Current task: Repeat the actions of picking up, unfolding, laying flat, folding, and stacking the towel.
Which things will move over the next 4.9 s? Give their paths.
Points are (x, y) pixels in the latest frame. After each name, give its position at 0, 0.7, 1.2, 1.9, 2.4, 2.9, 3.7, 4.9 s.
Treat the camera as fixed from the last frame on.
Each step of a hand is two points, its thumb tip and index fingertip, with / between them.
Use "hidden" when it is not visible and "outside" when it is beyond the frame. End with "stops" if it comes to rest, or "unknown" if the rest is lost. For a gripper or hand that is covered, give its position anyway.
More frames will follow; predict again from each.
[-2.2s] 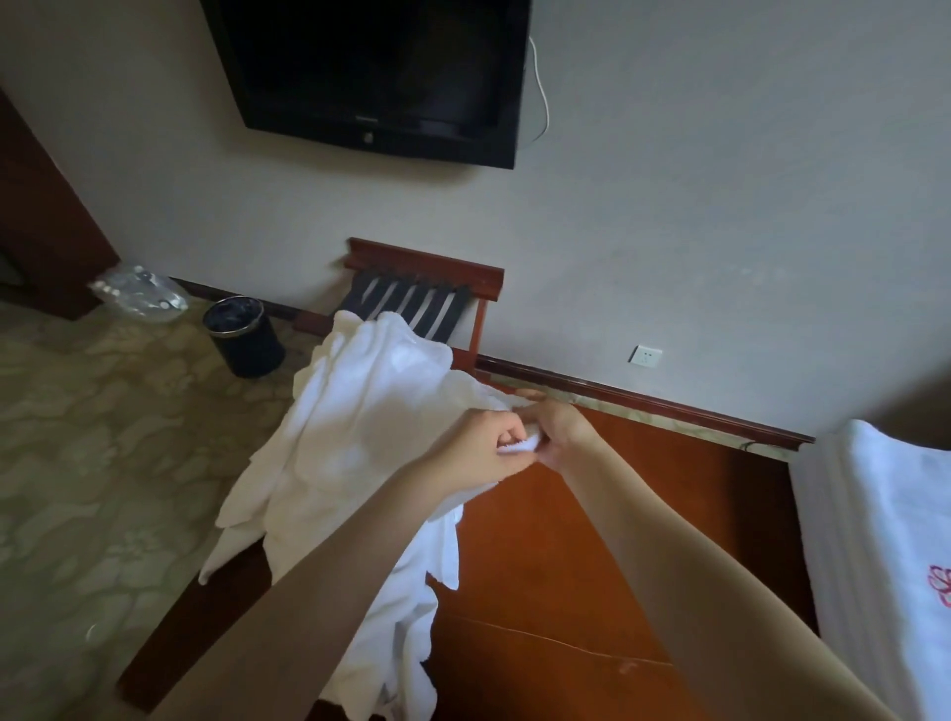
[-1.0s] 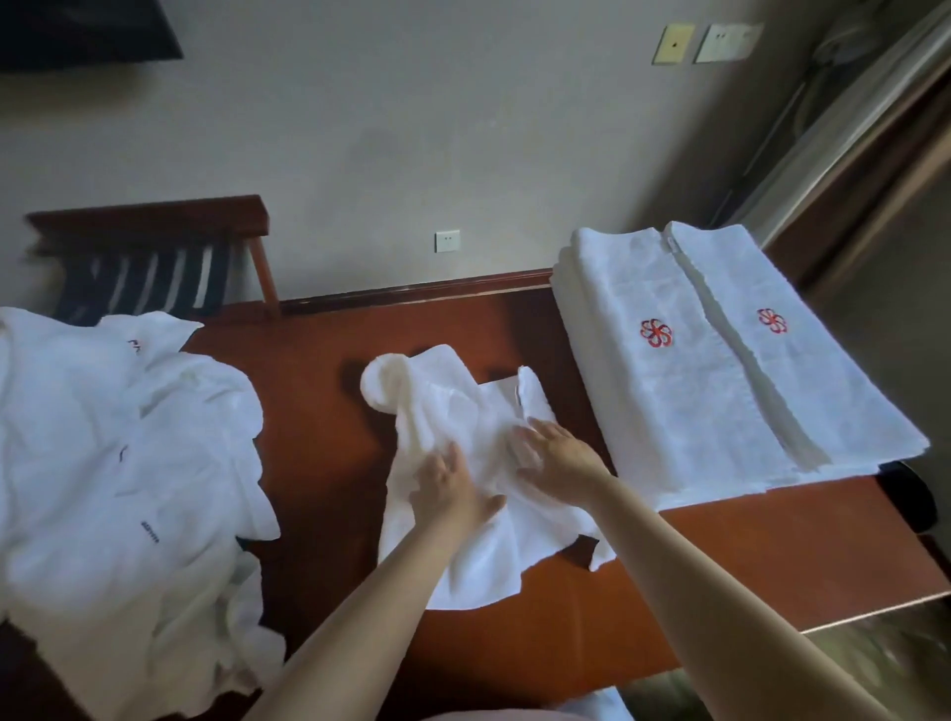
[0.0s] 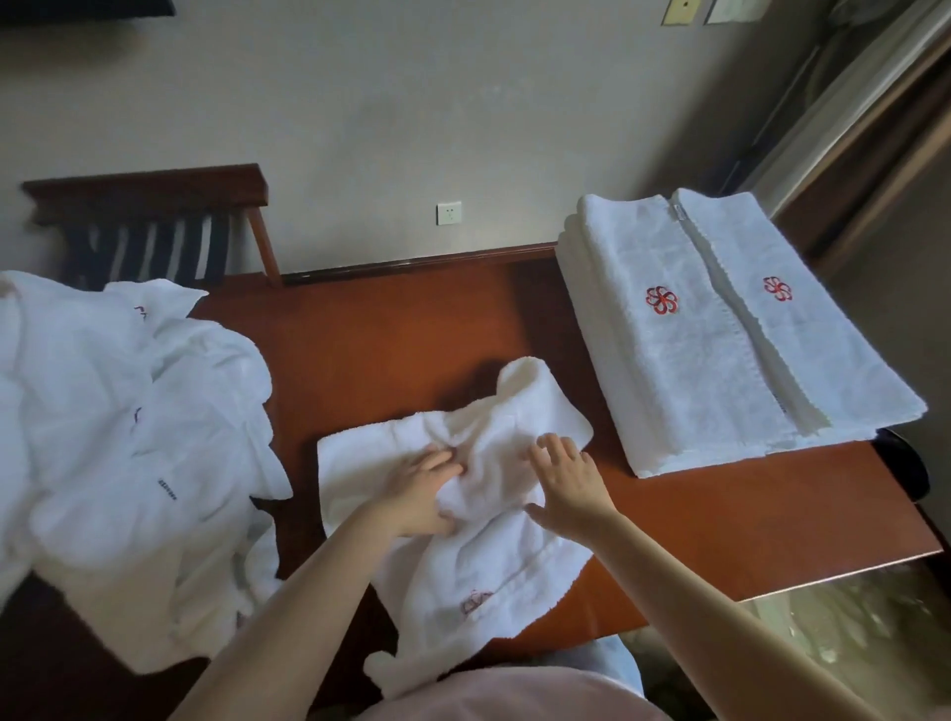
white hand towel with red flower emblem: (468, 520) (449, 433) (461, 434) (467, 536) (488, 577) (512, 539) (444, 359) (443, 385)
left hand: (451, 517)/(461, 463) (362, 317)/(367, 306) (416, 396)/(394, 384) (410, 502)/(403, 468) (374, 522)/(373, 501) (308, 364)/(307, 346) (296, 198)/(305, 197) (327, 276)/(332, 278)
right hand: (521, 501)/(525, 460) (484, 277)/(482, 270) (477, 375)/(480, 342) (509, 467)/(507, 437) (569, 454)/(571, 456) (627, 287)/(637, 295) (526, 159)/(542, 166) (519, 260)/(516, 261)

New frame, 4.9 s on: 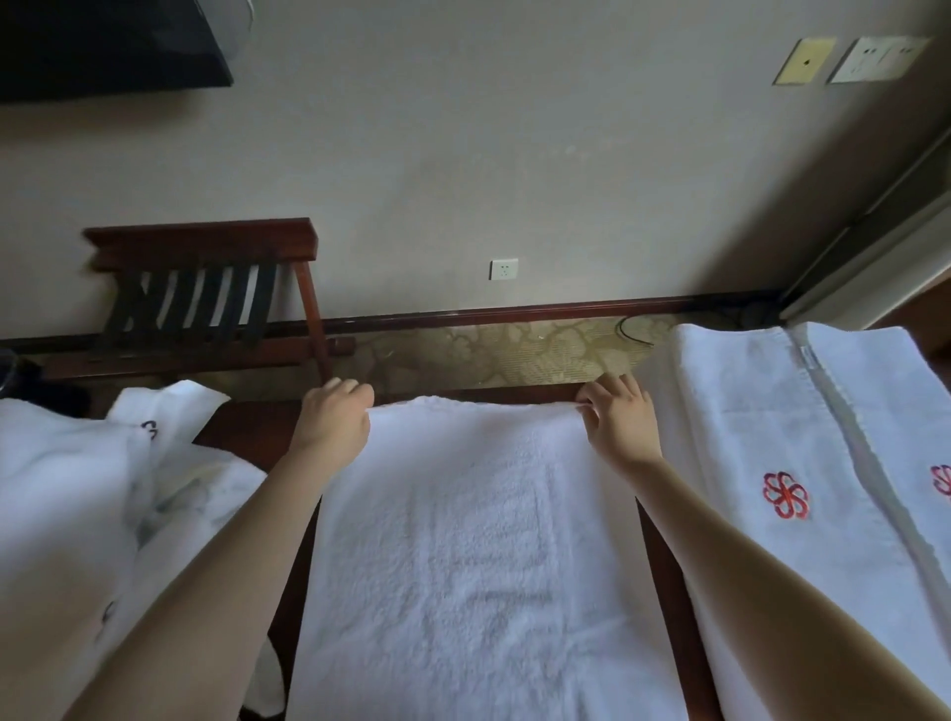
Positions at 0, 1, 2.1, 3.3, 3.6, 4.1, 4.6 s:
white hand towel with red flower emblem: (483, 565) (491, 657) (486, 656) (486, 656) (496, 652) (498, 676) (496, 651)
left hand: (357, 407)/(363, 410) (341, 586)/(359, 584) (438, 544)/(451, 519) (375, 509)/(347, 468) (387, 502)/(378, 475) (357, 497)/(347, 494) (333, 426)/(334, 415)
right hand: (591, 405)/(586, 407) (639, 598)/(624, 588) (510, 534)/(497, 495) (577, 509)/(584, 468) (584, 499)/(587, 462) (608, 487)/(613, 483) (625, 414)/(630, 407)

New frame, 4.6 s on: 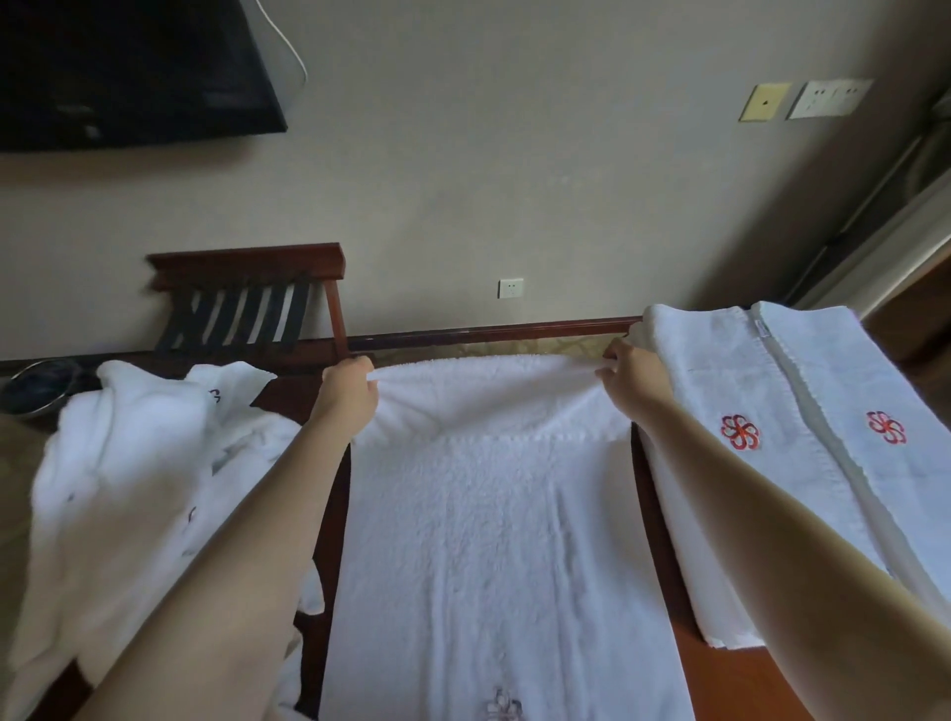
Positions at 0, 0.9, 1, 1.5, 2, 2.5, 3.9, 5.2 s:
white hand towel with red flower emblem: (498, 543) (501, 590) (501, 590) (499, 499) (500, 520) (500, 571) (505, 581) (505, 581)
left hand: (368, 377)/(369, 371) (358, 514)/(367, 509) (357, 483)/(364, 470) (375, 350)/(376, 346) (378, 384)/(377, 381) (370, 473)/(370, 468) (462, 453)/(448, 420) (433, 467)/(432, 457)
right hand: (603, 368)/(608, 363) (613, 508)/(609, 509) (612, 475)/(610, 474) (596, 343)/(597, 340) (598, 380)/(600, 377) (606, 477)/(608, 474) (570, 458)/(580, 434) (535, 454)/(537, 430)

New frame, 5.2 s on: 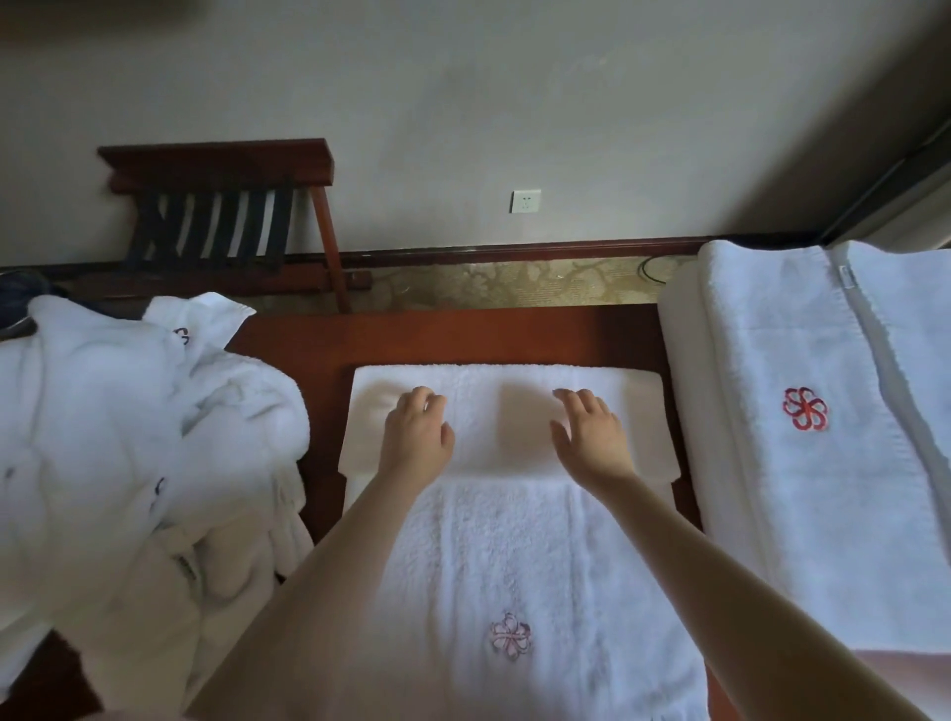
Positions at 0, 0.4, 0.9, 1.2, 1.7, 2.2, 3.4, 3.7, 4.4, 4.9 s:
white hand towel with red flower emblem: (513, 543) (507, 528) (507, 499) (513, 463) (507, 471) (503, 480) (502, 469) (502, 469) (506, 462) (510, 500)
left hand: (438, 428)/(436, 416) (434, 482)/(425, 459) (395, 338)/(402, 316) (409, 299)/(414, 283) (450, 373)/(428, 337) (367, 358)/(380, 351) (459, 314)/(454, 291) (473, 336)/(463, 305) (392, 299)/(389, 292) (368, 315)/(365, 306)
right hand: (555, 419)/(557, 390) (593, 486)/(599, 462) (616, 332)/(613, 333) (607, 284)/(604, 283) (559, 380)/(581, 337) (635, 353)/(624, 338) (542, 327)/(546, 298) (535, 334)/(540, 304) (594, 290)/(597, 292) (635, 316)/(635, 312)

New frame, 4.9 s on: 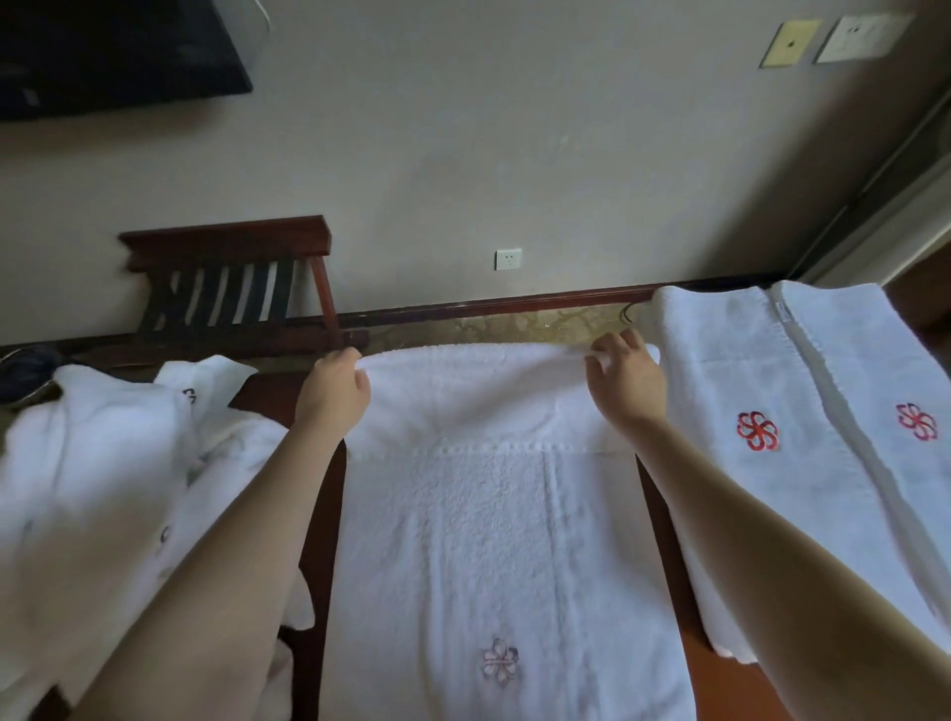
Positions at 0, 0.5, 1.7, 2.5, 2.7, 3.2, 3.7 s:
white hand towel with red flower emblem: (495, 535) (496, 598) (495, 591) (495, 591) (495, 591) (495, 584) (495, 638)
left hand: (358, 368)/(356, 360) (346, 513)/(345, 498) (450, 516)/(458, 490) (465, 507)/(451, 476) (458, 545)/(448, 525) outside/(397, 694) outside
right hand: (595, 356)/(596, 352) (612, 524)/(615, 519) (524, 510)/(515, 477) (562, 472)/(577, 436) (543, 531)/(542, 501) outside/(565, 687) outside

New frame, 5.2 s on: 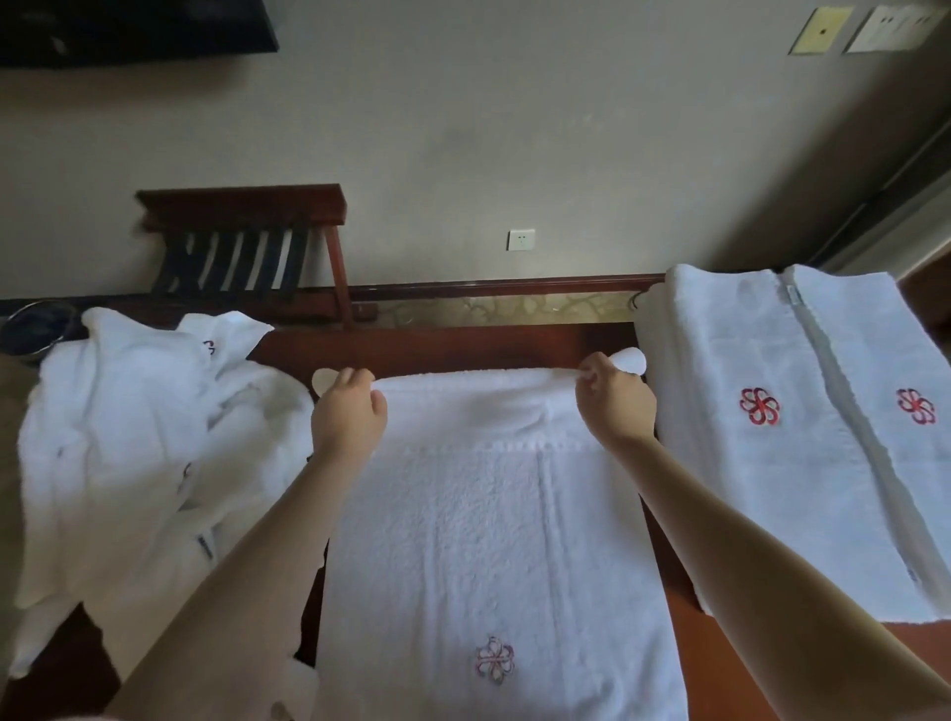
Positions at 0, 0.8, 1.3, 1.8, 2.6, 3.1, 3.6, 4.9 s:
white hand towel with red flower emblem: (493, 543) (487, 486) (486, 485) (486, 475) (485, 455) (485, 455) (487, 497) (489, 548)
left hand: (370, 391)/(367, 386) (384, 340)/(378, 342) (370, 358)/(350, 347) (347, 343)/(343, 351) (356, 320)/(355, 330) (361, 315)/(359, 327) (331, 340)/(329, 342) (444, 454)/(449, 423)
right hand: (595, 378)/(585, 375) (566, 331)/(564, 335) (591, 348)/(614, 337) (604, 334)/(605, 346) (601, 319)/(599, 331) (601, 309)/(600, 317) (643, 341)/(645, 343) (520, 470)/(517, 430)

